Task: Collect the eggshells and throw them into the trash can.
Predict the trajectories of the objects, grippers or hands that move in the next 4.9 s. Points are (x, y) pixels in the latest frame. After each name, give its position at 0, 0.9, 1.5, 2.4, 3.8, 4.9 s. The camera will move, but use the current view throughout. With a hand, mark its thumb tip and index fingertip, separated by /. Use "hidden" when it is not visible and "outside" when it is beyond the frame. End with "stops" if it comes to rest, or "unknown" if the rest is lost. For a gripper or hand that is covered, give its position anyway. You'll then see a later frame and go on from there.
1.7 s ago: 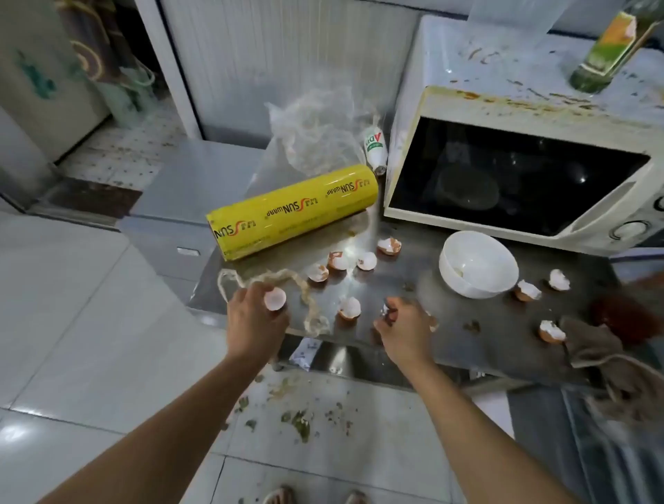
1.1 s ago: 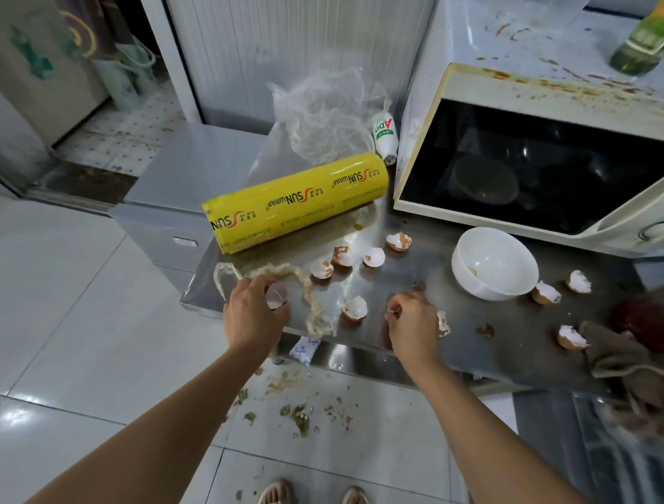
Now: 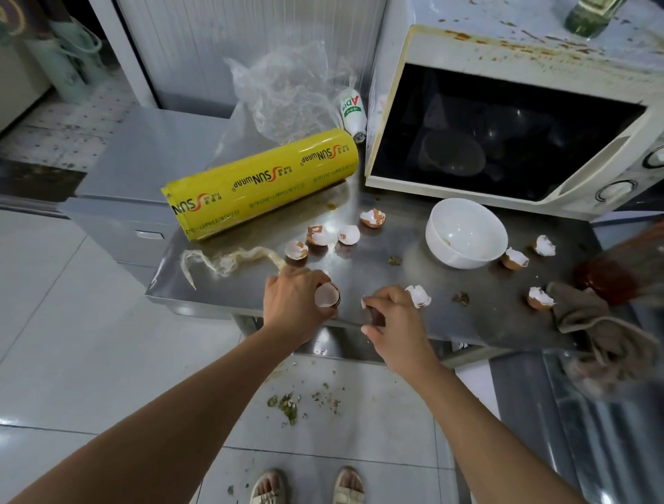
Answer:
eggshell half: (327, 296) (346, 350) (352, 335) (371, 340) (334, 263) (351, 224)
left hand: (336, 304)/(328, 279) (361, 361)/(344, 341) (366, 342)/(344, 328) (385, 352)/(366, 332) (343, 271)/(337, 253) (359, 234)/(358, 222)
right hand: (364, 326)/(362, 298) (388, 316)/(363, 291) (394, 328)/(359, 305) (425, 324)/(435, 333) (403, 264)/(392, 263) (404, 228)/(399, 217)

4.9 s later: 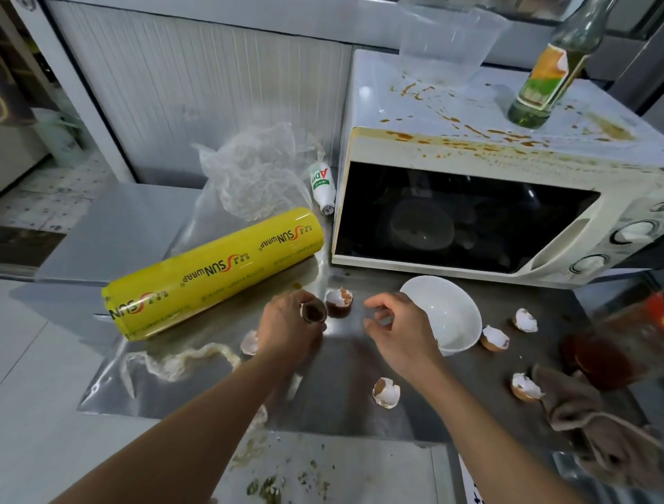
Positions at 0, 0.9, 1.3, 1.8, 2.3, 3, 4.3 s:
eggshell half: (313, 311) (343, 301) (339, 312) (337, 339) (326, 346) (308, 345) (254, 312)
eggshell half: (386, 393) (386, 393) (386, 393) (386, 392) (368, 359) (314, 337) (257, 307)
left hand: (322, 322)/(321, 307) (352, 312)/(345, 294) (347, 325)/(337, 304) (346, 354)/(340, 330) (338, 363)/(332, 338) (322, 361)/(315, 335) (270, 327)/(259, 303)
right hand: (367, 317)/(362, 305) (382, 309)/(378, 300) (392, 338)/(384, 327) (383, 415)/(376, 371) (355, 372)/(364, 345) (331, 328)/(323, 321) (311, 313)/(318, 310)

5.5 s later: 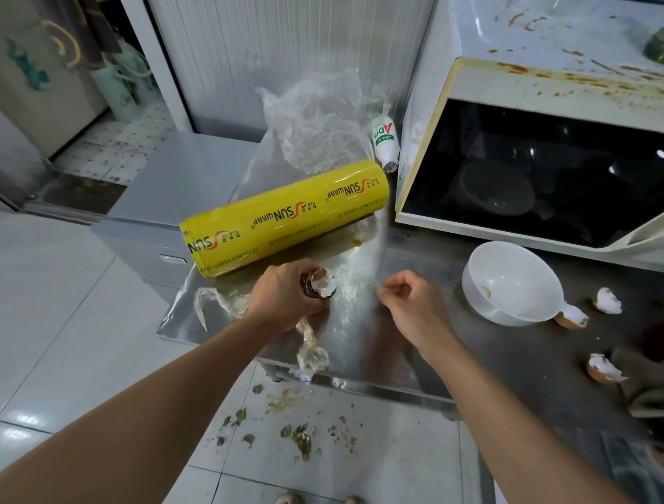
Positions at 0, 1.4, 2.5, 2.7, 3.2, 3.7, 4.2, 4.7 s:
eggshell half: (316, 286) (505, 362) (499, 362) (506, 363) (549, 358) (568, 315) (569, 276) (566, 269)
eggshell half: (322, 282) (510, 356) (501, 355) (509, 356) (552, 351) (570, 307) (572, 269) (569, 261)
eggshell half: (605, 369) (605, 369) (605, 369) (605, 369) (593, 360) (594, 302) (615, 297) (609, 298)
left hand: (331, 301)/(324, 275) (518, 383)/(514, 348) (506, 389)/(498, 353) (518, 388)/(508, 357) (565, 373)/(554, 352) (592, 327)/(572, 304) (584, 296)/(577, 264) (581, 287)/(574, 256)
right hand: (378, 285)/(381, 283) (556, 381)/(533, 357) (521, 359)/(527, 359) (575, 372)/(561, 361) (585, 364)/(588, 340) (585, 307)/(588, 292) (595, 298)/(602, 289) (600, 295)/(611, 283)

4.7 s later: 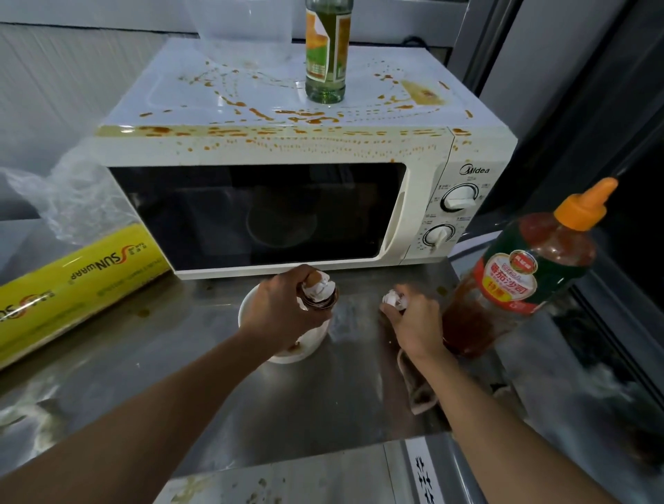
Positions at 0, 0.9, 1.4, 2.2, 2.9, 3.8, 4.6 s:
eggshell half: (316, 295) (313, 304) (312, 316) (272, 442) hidden hidden hidden
eggshell half: (317, 287) (314, 296) (313, 308) (272, 430) hidden hidden hidden
eggshell half: (394, 300) (392, 311) (387, 316) (423, 430) hidden hidden hidden
left hand: (331, 309)/(323, 280) (326, 319)/(316, 289) (326, 327)/(314, 309) (294, 472)/(282, 413) unknown
right hand: (384, 300)/(394, 286) (381, 321)/(388, 301) (373, 324)/(381, 302) (394, 434)/(409, 395) unknown

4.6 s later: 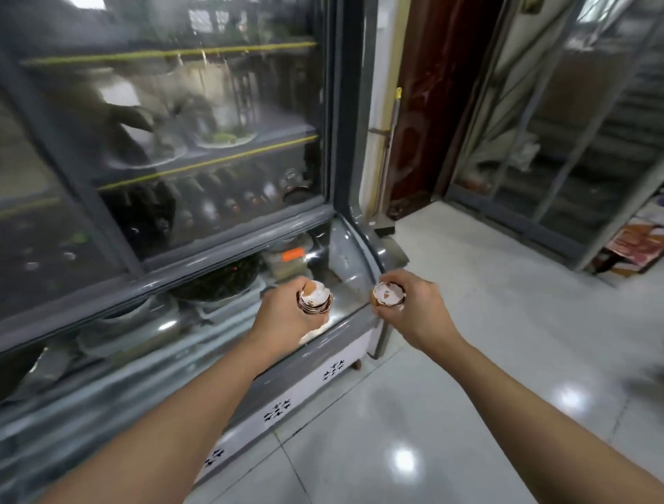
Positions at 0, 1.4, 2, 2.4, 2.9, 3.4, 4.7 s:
eggshell half: (313, 301) (439, 162) (421, 154) (394, 165) (367, 195) (361, 234) hidden
eggshell half: (314, 294) (438, 159) (419, 152) (393, 163) (366, 194) (360, 233) hidden
eggshell half: (388, 294) (471, 160) (439, 145) (407, 159) (376, 188) (366, 228) hidden
left hand: (328, 321)/(322, 297) (447, 170)/(442, 160) (429, 158)/(421, 153) (401, 168)/(395, 162) (374, 196)/(366, 192) (367, 233)/(360, 231) (367, 227)/(358, 225)
right hand: (373, 307)/(380, 280) (466, 165)/(466, 156) (437, 151)/(434, 145) (407, 164)/(402, 158) (377, 193)/(371, 187) (367, 232)/(362, 227) (373, 222)/(364, 218)

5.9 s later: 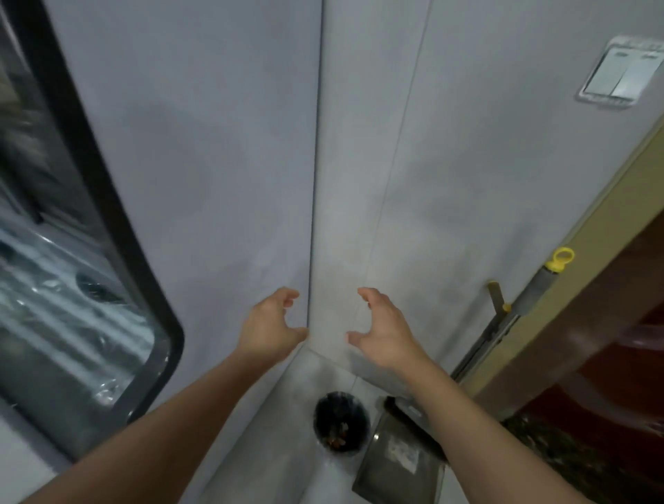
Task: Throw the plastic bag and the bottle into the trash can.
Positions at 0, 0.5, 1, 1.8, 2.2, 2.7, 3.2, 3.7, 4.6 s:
left hand: (307, 327)/(297, 293) (134, 444)/(97, 386) outside unknown
right hand: (345, 330)/(357, 286) (201, 426)/(217, 333) outside unknown

